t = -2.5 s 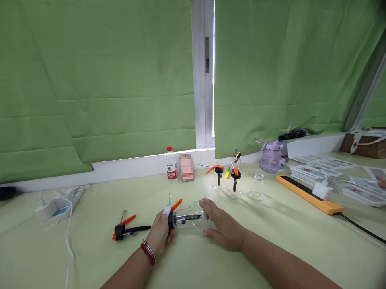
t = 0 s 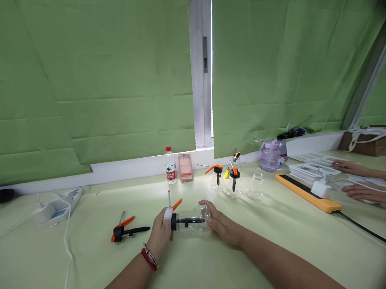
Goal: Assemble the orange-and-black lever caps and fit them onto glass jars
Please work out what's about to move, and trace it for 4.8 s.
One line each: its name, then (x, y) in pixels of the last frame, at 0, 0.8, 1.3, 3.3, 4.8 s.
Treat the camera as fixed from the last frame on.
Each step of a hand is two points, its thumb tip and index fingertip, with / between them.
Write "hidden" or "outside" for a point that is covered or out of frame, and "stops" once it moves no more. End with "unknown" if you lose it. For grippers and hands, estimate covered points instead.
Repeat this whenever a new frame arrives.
orange-and-black lever cap: (174, 222) (176, 222) (178, 219) (205, 204) (208, 185)
clear glass jar: (195, 222) (196, 225) (196, 223) (200, 219) (207, 201)
left hand: (171, 208)/(174, 219) (176, 209)/(177, 220) (177, 210)/(178, 217) (186, 220)/(185, 212) (183, 216)/(183, 210)
right hand: (208, 219)/(200, 204) (204, 240)/(200, 210) (204, 240)/(200, 209) (203, 234)/(202, 216) (207, 216)/(204, 197)

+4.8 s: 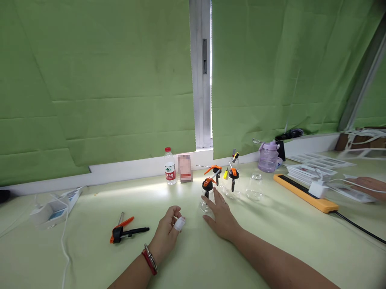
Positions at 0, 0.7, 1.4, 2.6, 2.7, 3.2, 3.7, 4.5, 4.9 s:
orange-and-black lever cap: (207, 185) (214, 179) stops
clear glass jar: (207, 202) (213, 195) stops
orange-and-black lever cap: (118, 234) (118, 234) (118, 234) (160, 221) (163, 224) (164, 220) (162, 221) (161, 219) (167, 218)
clear glass jar: (255, 187) (255, 187) (255, 187) (255, 186) (256, 184) (253, 177) (204, 213) (211, 214) (210, 215)
left hand: (182, 217)/(183, 211) (183, 219)/(183, 212) (168, 221)/(164, 210) (182, 228)/(182, 213) (175, 220)/(175, 209) (173, 224)/(169, 206) (168, 214)/(163, 205) (167, 228)/(167, 215) (173, 227)/(171, 214)
right hand: (207, 216)/(203, 198) (210, 213)/(210, 194) (212, 212)/(211, 195) (247, 192)/(261, 187) (247, 189)/(262, 186) (241, 181)/(261, 170) (216, 225)/(205, 199) (221, 221)/(213, 199) (220, 222)/(212, 201)

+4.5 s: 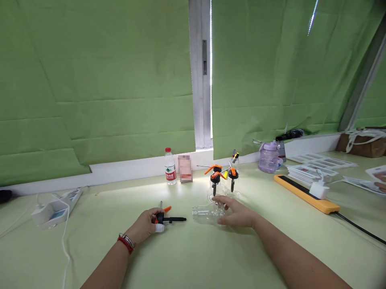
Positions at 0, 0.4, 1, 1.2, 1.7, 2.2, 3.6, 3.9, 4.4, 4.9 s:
orange-and-black lever cap: (160, 218) (166, 217) (173, 219) (174, 221) (175, 222) (175, 223) (173, 221) stops
clear glass jar: (210, 214) (209, 215) (201, 219) (199, 221) (198, 222) (198, 224) (196, 219) (196, 222) (196, 221) (193, 218)
left hand: (166, 227)/(167, 215) (172, 226)/(170, 213) (180, 231)/(178, 216) (183, 233)/(181, 216) (183, 233)/(181, 217) (185, 233)/(187, 217) (186, 233)/(183, 216) (187, 233)/(183, 217) (187, 232)/(183, 218) (185, 229)/(181, 214)
right hand: (221, 221)/(213, 199) (219, 222)/(212, 201) (211, 231)/(204, 205) (210, 233)/(202, 206) (208, 235)/(201, 206) (210, 238)/(200, 207) (209, 218)/(202, 205) (207, 212)/(204, 220) (206, 218)/(200, 211) (208, 227)/(201, 200)

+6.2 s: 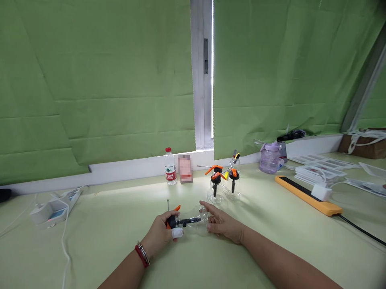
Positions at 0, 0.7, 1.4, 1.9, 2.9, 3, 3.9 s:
right hand: (208, 226)/(202, 201) (207, 216)/(205, 196) (209, 235)/(205, 196) (208, 224)/(200, 213) (209, 211)/(200, 213) (208, 219)/(201, 203) (207, 217)/(200, 207)

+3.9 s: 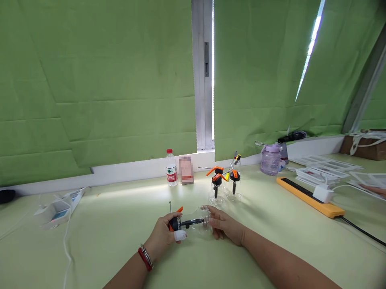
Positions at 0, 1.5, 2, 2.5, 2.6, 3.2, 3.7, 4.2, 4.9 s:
left hand: (188, 234)/(185, 218) (187, 232)/(183, 215) (187, 232)/(183, 215) (187, 233)/(184, 215) (187, 233)/(184, 216) (188, 236)/(184, 219) (188, 238)/(185, 219) (188, 238)/(184, 219) (187, 232)/(179, 204)
right hand: (208, 219)/(201, 209) (208, 229)/(202, 203) (209, 218)/(202, 204) (208, 224)/(201, 205) (208, 222)/(201, 206) (207, 218)/(200, 211) (208, 218)/(201, 212) (208, 218)/(201, 212) (209, 237)/(203, 215)

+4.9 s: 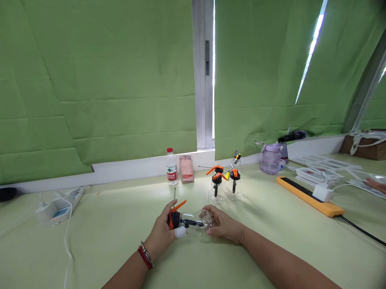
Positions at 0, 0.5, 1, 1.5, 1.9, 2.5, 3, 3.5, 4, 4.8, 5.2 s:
orange-and-black lever cap: (175, 219) (185, 212) (174, 211) (179, 215) (174, 218) (167, 216) (166, 216) (165, 216) (162, 212) (157, 206) (159, 213)
clear glass jar: (197, 223) (192, 231) (177, 232) (175, 248) (171, 254) (163, 246) (162, 246) (163, 246) (169, 233) (178, 215) (181, 217)
left hand: (187, 230)/(179, 202) (187, 225)/(179, 201) (185, 231)/(182, 213) (184, 226)/(183, 215) (180, 217)/(177, 216) (172, 211)/(170, 214) stops
right hand: (208, 234)/(203, 213) (195, 255)/(192, 218) (193, 268)/(185, 224) (209, 202)/(209, 213) (199, 208)/(201, 219) (188, 206)/(191, 209) (190, 204)/(192, 209) (189, 208)/(191, 208) (188, 218)/(187, 218) (188, 203)/(183, 214) (186, 229)/(181, 204)

